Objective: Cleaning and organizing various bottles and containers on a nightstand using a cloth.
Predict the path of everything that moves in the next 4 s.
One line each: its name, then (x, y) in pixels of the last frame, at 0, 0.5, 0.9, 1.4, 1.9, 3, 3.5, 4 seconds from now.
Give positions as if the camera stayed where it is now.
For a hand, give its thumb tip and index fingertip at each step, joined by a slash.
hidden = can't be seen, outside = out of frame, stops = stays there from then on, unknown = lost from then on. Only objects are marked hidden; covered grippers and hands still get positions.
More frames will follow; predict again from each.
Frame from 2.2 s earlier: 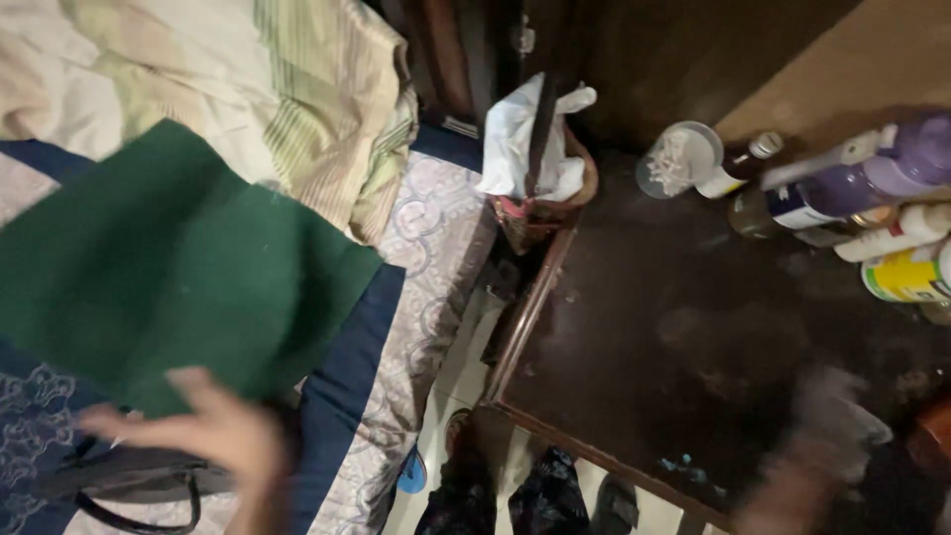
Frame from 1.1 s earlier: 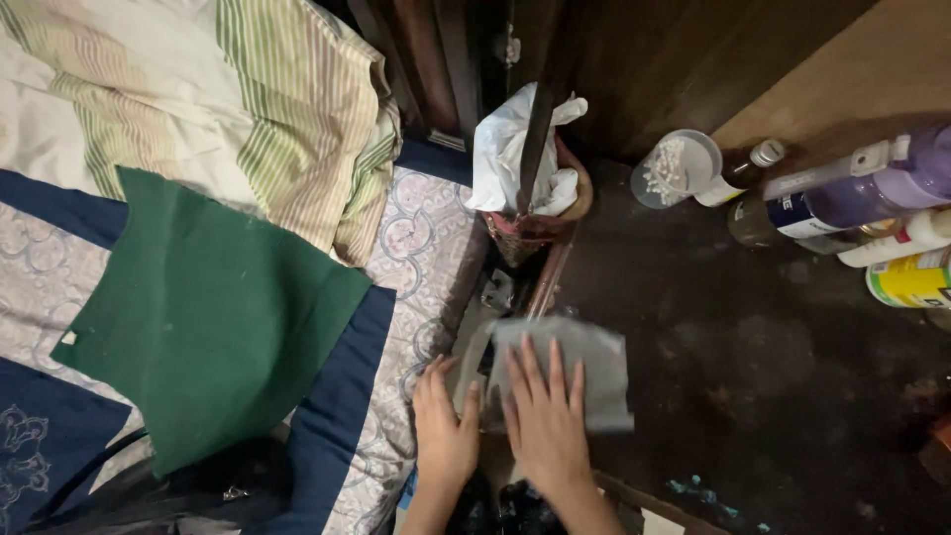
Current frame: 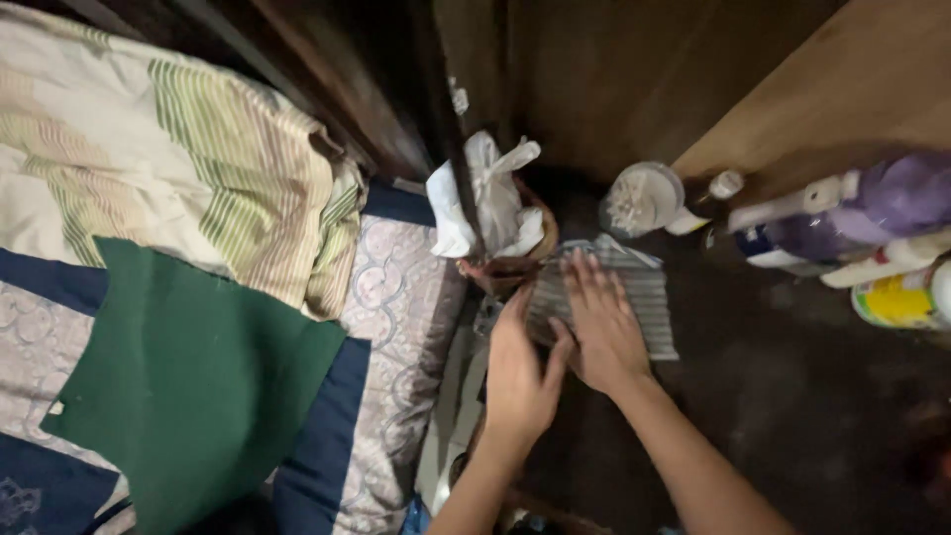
blue striped rag: (612, 300) (641, 262) (649, 214) (592, 385) (619, 329) (650, 349) (681, 418) (756, 463)
round cotton swab container: (642, 201) (597, 185) (532, 198) (534, 283) (526, 316) (583, 246) (601, 209) (601, 209)
small brown medicine bottle: (701, 205) (701, 205) (701, 205) (701, 205) (701, 205) (701, 205) (701, 205) (682, 180)
left hand: (560, 341)/(516, 296) (660, 195)/(598, 147) (592, 193)/(529, 141) (575, 282)/(528, 210) (552, 312)/(531, 220) (638, 245)/(612, 180) (709, 212)/(669, 129) (765, 196)/(739, 146)
right hand: (552, 319)/(568, 263) (567, 274)/(568, 244) (587, 209)/(617, 170) (523, 389)/(540, 353) (598, 342)/(598, 342) (694, 381)/(680, 360) (721, 456)/(710, 429) (790, 520)/(811, 493)

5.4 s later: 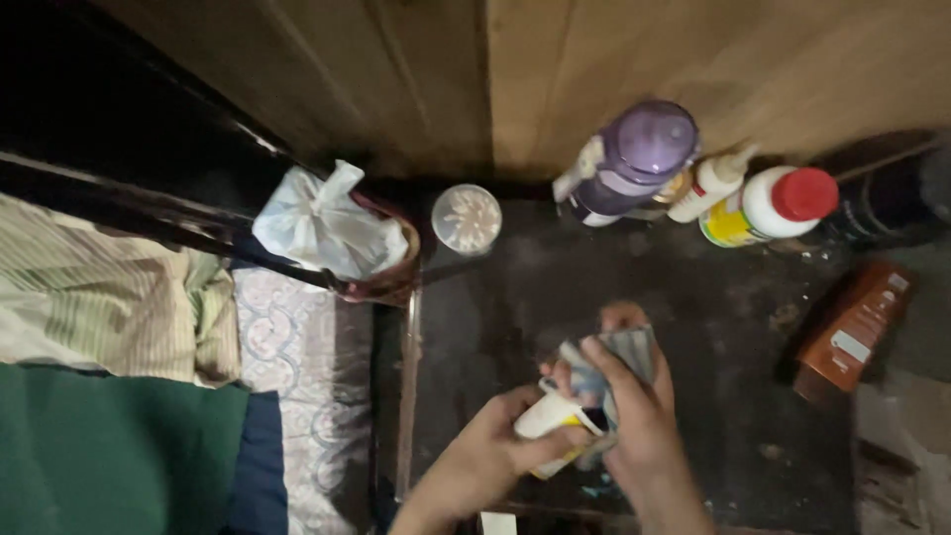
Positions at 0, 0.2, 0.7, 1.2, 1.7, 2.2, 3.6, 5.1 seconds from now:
blue striped rag: (612, 372) (593, 371) (475, 433) (722, 482) (710, 365) (740, 406) (919, 529) outside
small brown medicine bottle: (562, 424) (541, 415) (494, 331) (489, 294) (525, 285) stops
orange lotion bottle: (853, 330) (853, 330) (853, 330) (853, 330) (853, 330) (853, 330) (603, 310) (602, 312)
tall glass coffee jar with dark lid: (892, 196) (892, 196) (892, 196) (892, 196) (892, 196) (892, 196) (892, 196) (707, 445)
left hand: (580, 434)/(575, 413) (549, 447)/(511, 387) (461, 366)/(502, 367) (509, 315)/(489, 279) (558, 353)/(510, 326) outside (759, 358)/(751, 292) (757, 426)/(777, 398)
right hand: (594, 349)/(603, 332) (594, 365)/(584, 339) (477, 457)/(460, 397) outside/(653, 500) (676, 358)/(692, 302) (722, 421)/(745, 375) (895, 531)/outside (934, 230)/outside

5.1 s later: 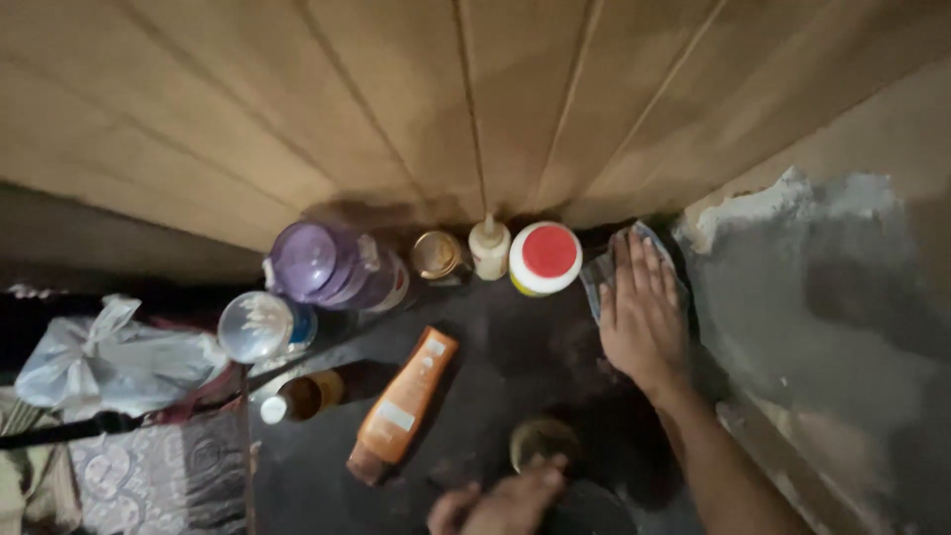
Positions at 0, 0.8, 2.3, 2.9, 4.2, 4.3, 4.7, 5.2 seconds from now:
blue striped rag: (630, 273) outside outside (503, 502) outside outside outside outside
tall glass coffee jar with dark lid: (565, 487) (440, 527) hidden (518, 465) outside outside outside (530, 529)
left hand: (526, 492)/(537, 459) outside outside/(436, 515) outside/(432, 525) outside outside outside outside
right hand: (604, 282)/(623, 232) outside outside (524, 489)/(494, 479) outside outside outside outside

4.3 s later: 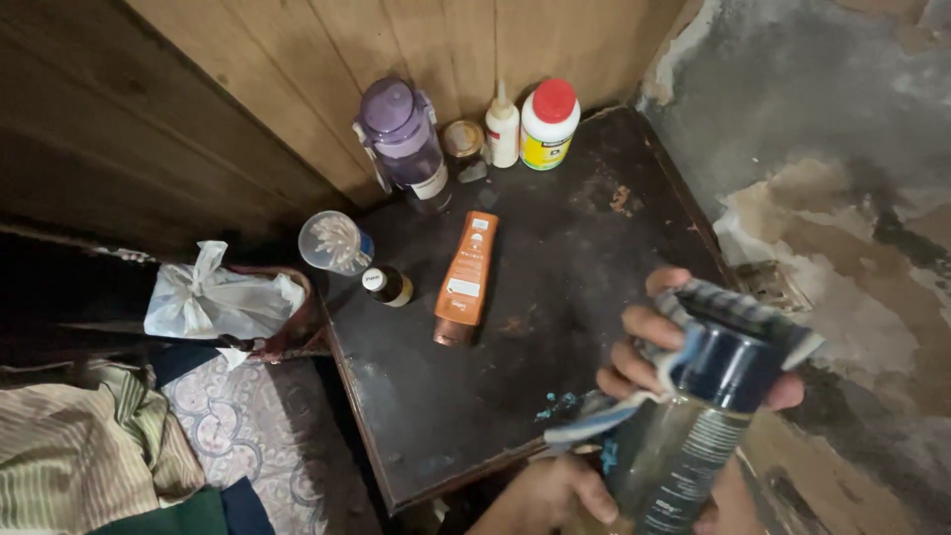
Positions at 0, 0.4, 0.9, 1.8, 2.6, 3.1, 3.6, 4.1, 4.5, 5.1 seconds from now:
blue striped rag: (713, 324) (727, 367) (627, 451) (612, 393) (639, 460) (703, 436) (714, 398) (662, 346) (681, 382) (667, 248)
tall glass coffee jar with dark lid: (689, 434) (630, 396) (622, 346) (656, 439) (584, 345) (619, 398) (609, 363) (610, 253) (668, 87) (645, 82)
left hand: (615, 510)/(648, 463) (639, 470)/(632, 411) (543, 360)/(611, 362) (627, 444)/(669, 466) (597, 381)/(599, 360) (668, 463)/(575, 368) (628, 377)/(612, 349) (660, 226)/(617, 223) (687, 94)/(648, 39) (612, 79)/(555, 60)
right hand: (818, 416)/(696, 291) (715, 348)/(702, 282) (571, 530)/(580, 421) (736, 345)/(678, 334) (616, 442)/(651, 370) (672, 427)/(668, 401) (734, 373)/(717, 361) (670, 368)/(653, 343) (717, 390)/(709, 391) (704, 243)/(695, 216)

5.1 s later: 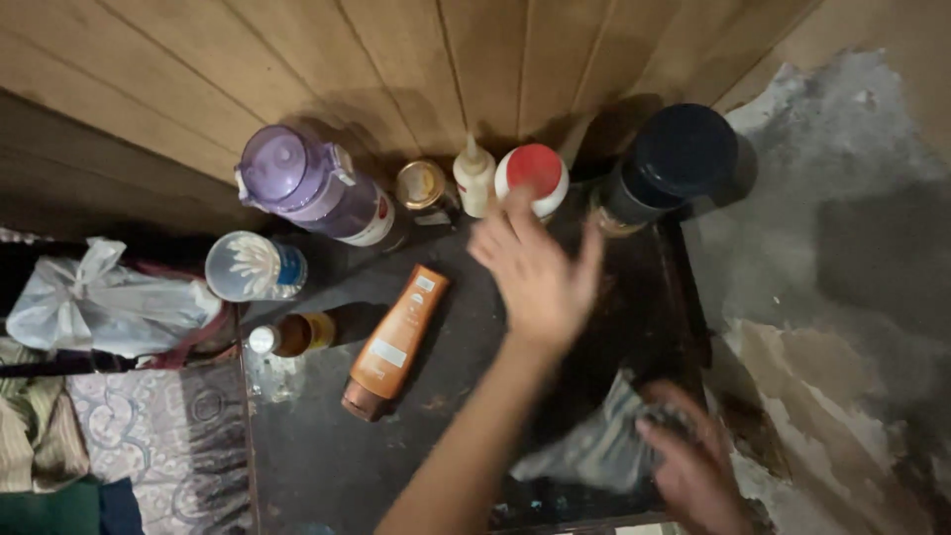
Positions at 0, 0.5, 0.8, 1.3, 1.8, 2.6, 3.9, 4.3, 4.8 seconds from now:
blue striped rag: (602, 443) (582, 327) (558, 247) (495, 243) (480, 463) outside outside outside outside
white vitamin bottle with red cap: (530, 180) (528, 238) (477, 322) (427, 412) (418, 443) (430, 515) outside outside outside
left hand: (595, 220)/(524, 183) (549, 263)/(508, 214) (483, 365)/(429, 322) (392, 476)/(333, 413) outside/(295, 452) outside/(339, 533) outside outside outside
right hand: (646, 455)/(647, 416) (535, 348)/(590, 308) (491, 300)/(535, 229) (460, 263)/(481, 215) (480, 468)/(474, 451) outside outside outside outside

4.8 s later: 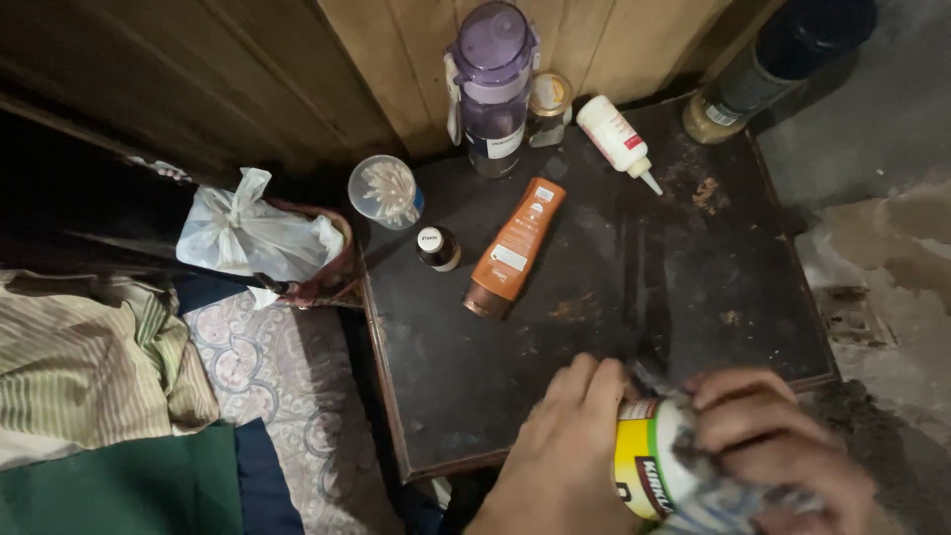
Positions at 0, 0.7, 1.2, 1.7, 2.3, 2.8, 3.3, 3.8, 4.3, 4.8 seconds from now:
blue striped rag: (721, 490) (690, 442) (624, 362) (668, 432) (661, 431) (765, 362) (737, 244) (590, 168) (579, 144) (578, 124)
white vitamin bottle with red cap: (657, 458) (616, 376) (613, 410) (619, 373) (663, 337) (752, 263) (766, 262) stops
small white nozzle bottle: (615, 138) (615, 138) (615, 138) (615, 138) (615, 138) (615, 138) (626, 123) (566, 252) (504, 299) (515, 287)
left hand: (640, 515)/(619, 376) (615, 420)/(567, 336) (625, 404)/(609, 359) (665, 435)/(608, 373) (725, 375)/(648, 286) (773, 279)/(746, 177) (659, 137)/(670, 104) (607, 225)/(560, 209) (532, 276)/(493, 261) (536, 272)/(500, 256)
right hand: (727, 493)/(723, 465) (736, 450)/(721, 415) (625, 360)/(620, 325) (699, 416)/(675, 354) (693, 377)/(658, 361) (814, 350)/(769, 334) (717, 273)/(749, 238) (614, 119)/(642, 73) (549, 173)/(576, 129) (557, 169)/(565, 121)

